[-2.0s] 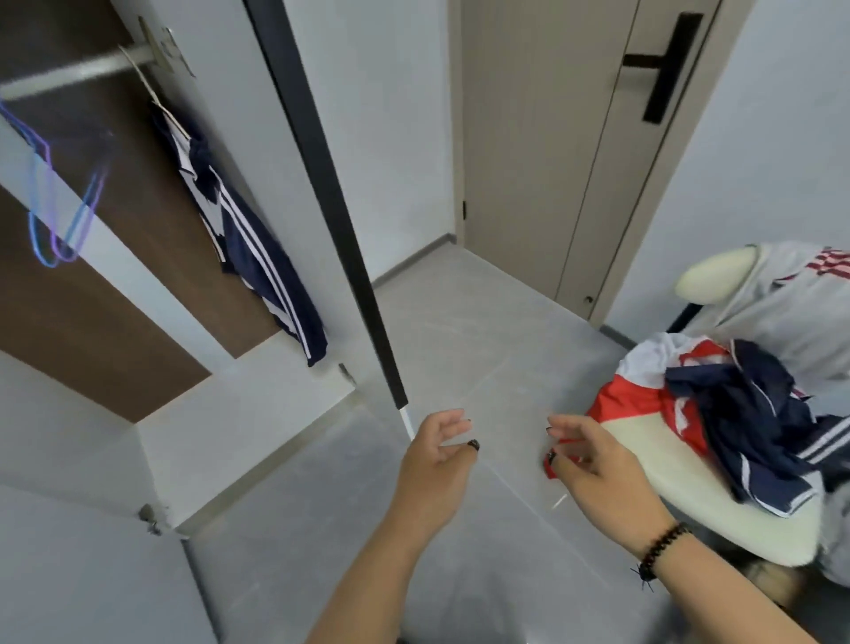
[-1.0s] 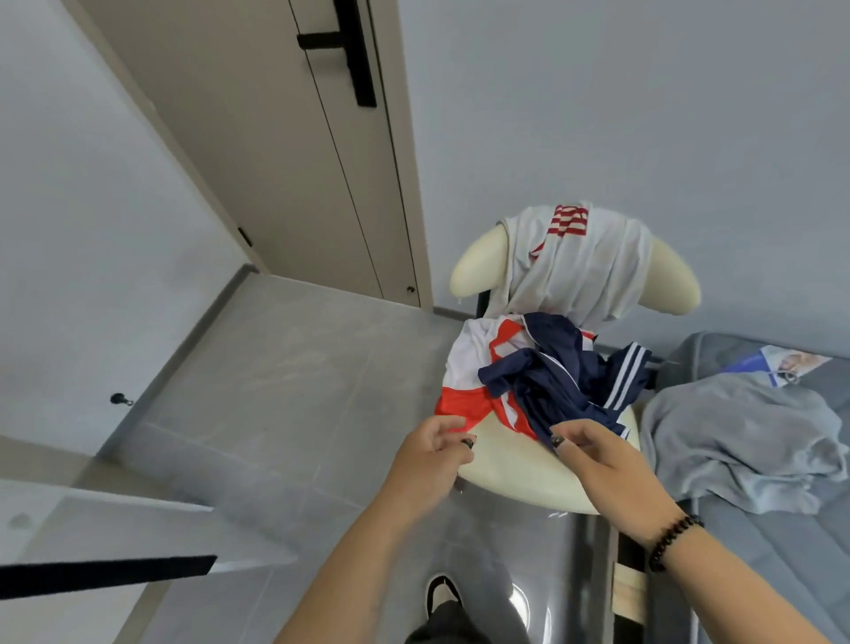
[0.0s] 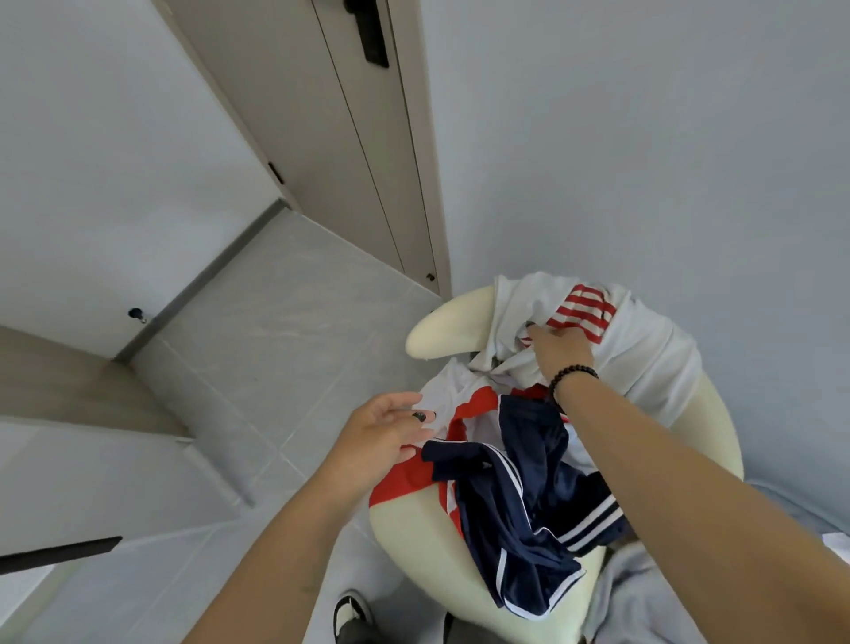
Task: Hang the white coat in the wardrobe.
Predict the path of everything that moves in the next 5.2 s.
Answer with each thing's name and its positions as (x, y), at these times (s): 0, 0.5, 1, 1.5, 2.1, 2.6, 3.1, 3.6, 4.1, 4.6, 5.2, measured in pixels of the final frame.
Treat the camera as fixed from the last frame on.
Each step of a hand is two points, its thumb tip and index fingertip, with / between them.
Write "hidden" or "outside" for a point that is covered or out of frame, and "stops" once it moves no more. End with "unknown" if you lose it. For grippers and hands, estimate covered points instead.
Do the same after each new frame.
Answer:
white hooded coat with red stripes: (600, 339) (580, 337) (582, 334) (562, 338) (495, 396) (265, 496) outside hidden outside outside outside
left hand: (424, 420)/(426, 398) (412, 427)/(410, 409) (421, 375)/(422, 356) (397, 284)/(450, 334) (367, 426)/(391, 375) outside outside outside outside outside unknown
right hand: (528, 325)/(536, 335) (547, 304)/(555, 308) (514, 310)/(515, 311) (432, 398)/(460, 406) (543, 379)/(573, 286) (377, 289)/(366, 330) outside unknown

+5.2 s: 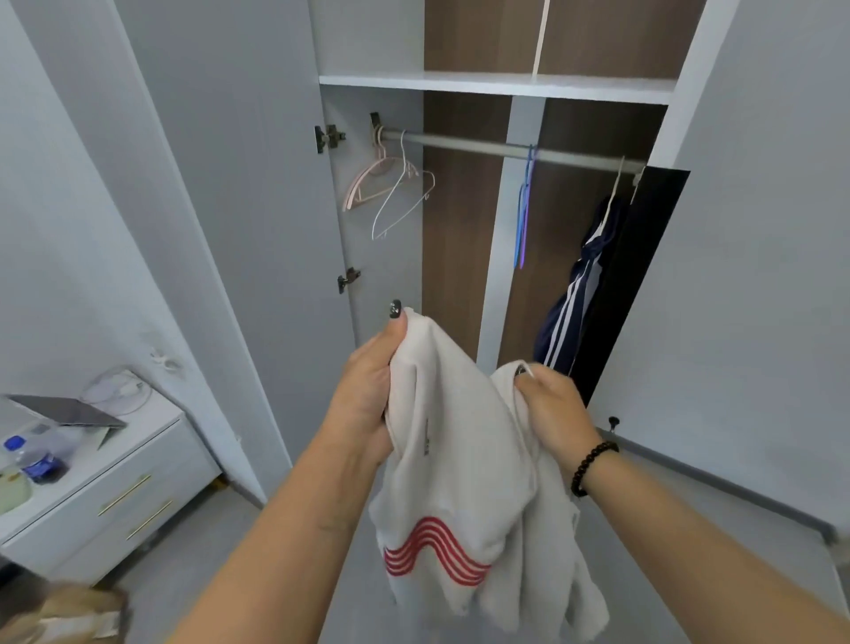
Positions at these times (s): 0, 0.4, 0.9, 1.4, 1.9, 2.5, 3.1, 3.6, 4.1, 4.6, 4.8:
white hooded coat with red stripes: (467, 478) (437, 445) (337, 360) (332, 304) (397, 279) (399, 232) (418, 241) (405, 250) (397, 222) (410, 229) (412, 229)
left hand: (413, 315)/(433, 336) (419, 291)/(429, 300) (353, 208)/(371, 232) (330, 294)/(303, 259) (344, 255)/(354, 259) (425, 165)/(426, 161) (405, 277)/(405, 287) (397, 184)/(399, 194) (411, 172)/(420, 181) (433, 182)/(433, 191) (431, 183)/(428, 185)
right hand: (515, 372)/(514, 401) (499, 421)/(486, 410) (373, 267)/(372, 274) (358, 206)/(363, 215) (445, 187)/(441, 190) (422, 218)/(417, 207) (441, 177)/(440, 169) (468, 247)/(469, 252) (501, 245)/(496, 238) (509, 218)/(504, 222) (507, 214)/(501, 216)

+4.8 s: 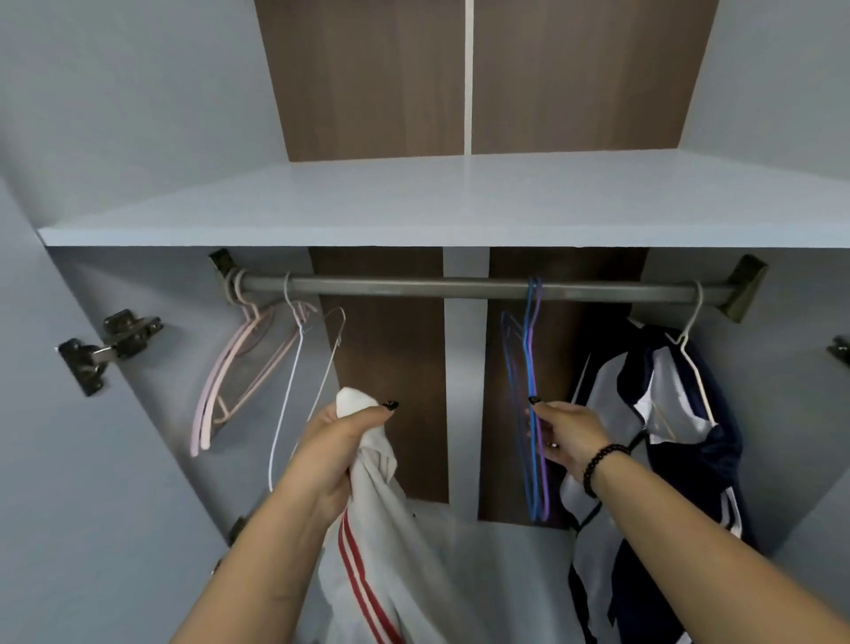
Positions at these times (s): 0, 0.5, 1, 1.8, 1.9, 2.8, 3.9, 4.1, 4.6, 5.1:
white hooded coat with red stripes: (385, 551) (413, 592) outside outside outside hidden hidden hidden hidden hidden
purple hanger: (533, 405) (591, 397) (690, 495) outside outside hidden hidden hidden outside hidden
left hand: (391, 413)/(384, 412) (404, 453)/(401, 437) (399, 571)/(406, 553) outside outside outside unknown
right hand: (531, 406)/(525, 414) (604, 405)/(594, 411) (715, 538)/(695, 542) outside unknown

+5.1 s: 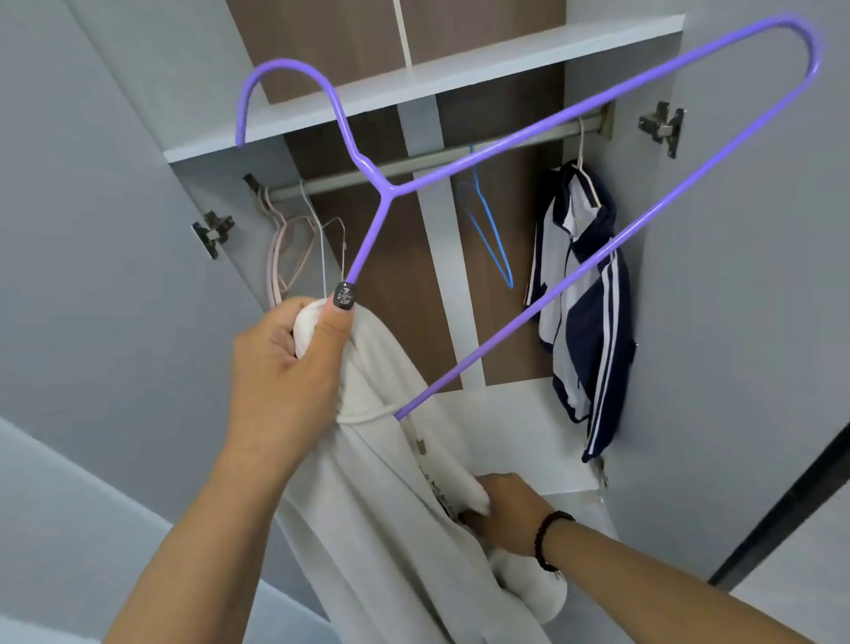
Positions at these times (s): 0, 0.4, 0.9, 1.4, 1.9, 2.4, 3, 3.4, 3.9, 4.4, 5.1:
white hooded coat with red stripes: (398, 505) (358, 534) (393, 497) (447, 465) (471, 464) (445, 460) (421, 410) (413, 336) (448, 262) (461, 263) (446, 272)
purple hanger: (458, 259) (322, 346) (336, 433) (434, 410) (426, 383) (435, 365) (415, 314) (413, 232) (434, 181) (444, 192) (442, 203)
left hand: (346, 294)/(344, 337) (201, 392)/(218, 401) (238, 451)/(242, 470) (377, 426)/(366, 451) (365, 398)/(361, 419) (432, 372)/(409, 384) (381, 351)/(384, 323) (386, 275)/(398, 254) (410, 214)/(419, 197) (422, 240)/(425, 229) (425, 238)/(425, 244)
right hand: (466, 514)/(461, 505) (527, 455)/(508, 454) (507, 317)/(508, 324) (454, 296)/(465, 298) (540, 321)/(534, 326) (468, 357)/(462, 359) (442, 326)/(439, 333) (431, 255)/(432, 258) (447, 196)/(448, 197) (459, 206)/(457, 206) (463, 243)/(456, 215)

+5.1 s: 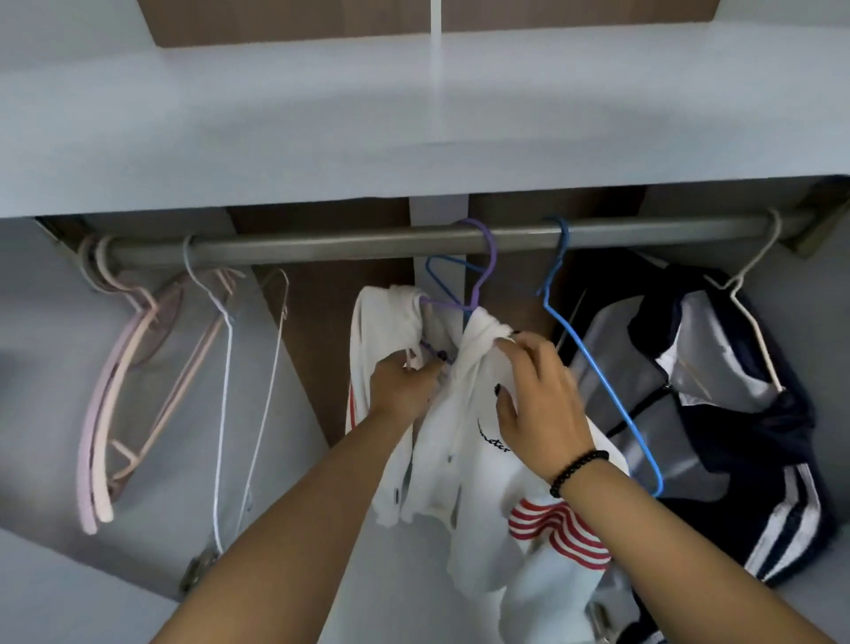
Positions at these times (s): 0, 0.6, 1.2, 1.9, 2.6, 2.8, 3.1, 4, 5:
white hooded coat with red stripes: (471, 451) (481, 447) (474, 446) (469, 448) (464, 477) (474, 502) (502, 562) (509, 609) outside
left hand: (432, 361)/(433, 377) (403, 336)/(378, 341) (451, 368)/(455, 359) (431, 557)/(414, 537) (420, 550)/(417, 543) (427, 584)/(415, 559) (469, 621)/(463, 606) outside outside
right hand: (509, 398)/(503, 344) (517, 414)/(509, 385) (466, 444)/(488, 388) (446, 429)/(472, 448) (426, 427)/(437, 435) (457, 552)/(460, 532) outside outside outside

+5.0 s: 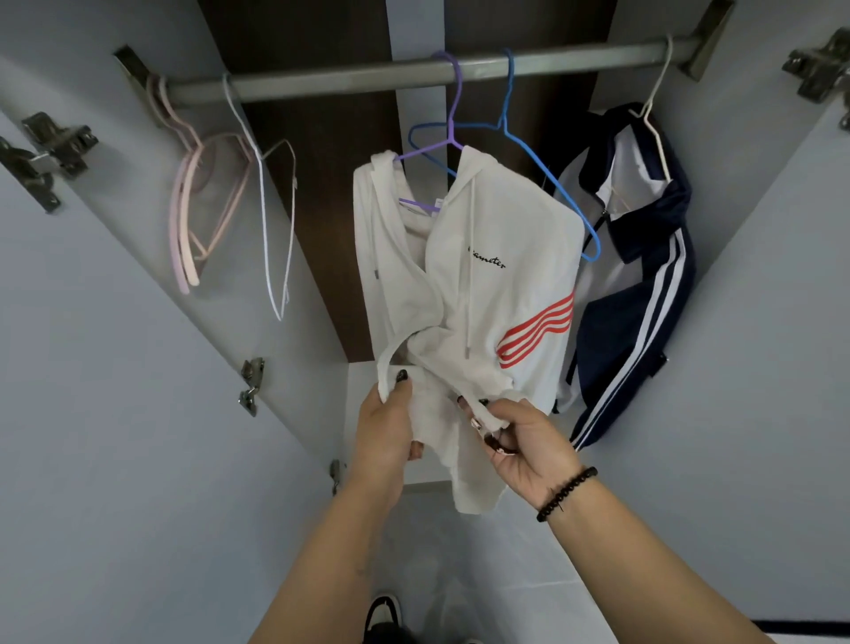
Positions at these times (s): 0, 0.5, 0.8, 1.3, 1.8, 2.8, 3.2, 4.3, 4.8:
left hand: (406, 378)/(421, 385) (394, 384)/(381, 361) (413, 394)/(423, 362) (399, 394)/(418, 429) (436, 390)/(438, 377) (444, 374)/(441, 355) (443, 376)/(436, 356) (452, 407)/(441, 380) (444, 409)/(432, 387)
right hand: (477, 405)/(479, 393) (432, 375)/(445, 373) (427, 358)/(424, 365) (437, 348)/(468, 345) (467, 366)/(468, 363) (467, 420)/(448, 384) (466, 419)/(448, 384) (462, 400)/(456, 391) (454, 415)/(455, 435)

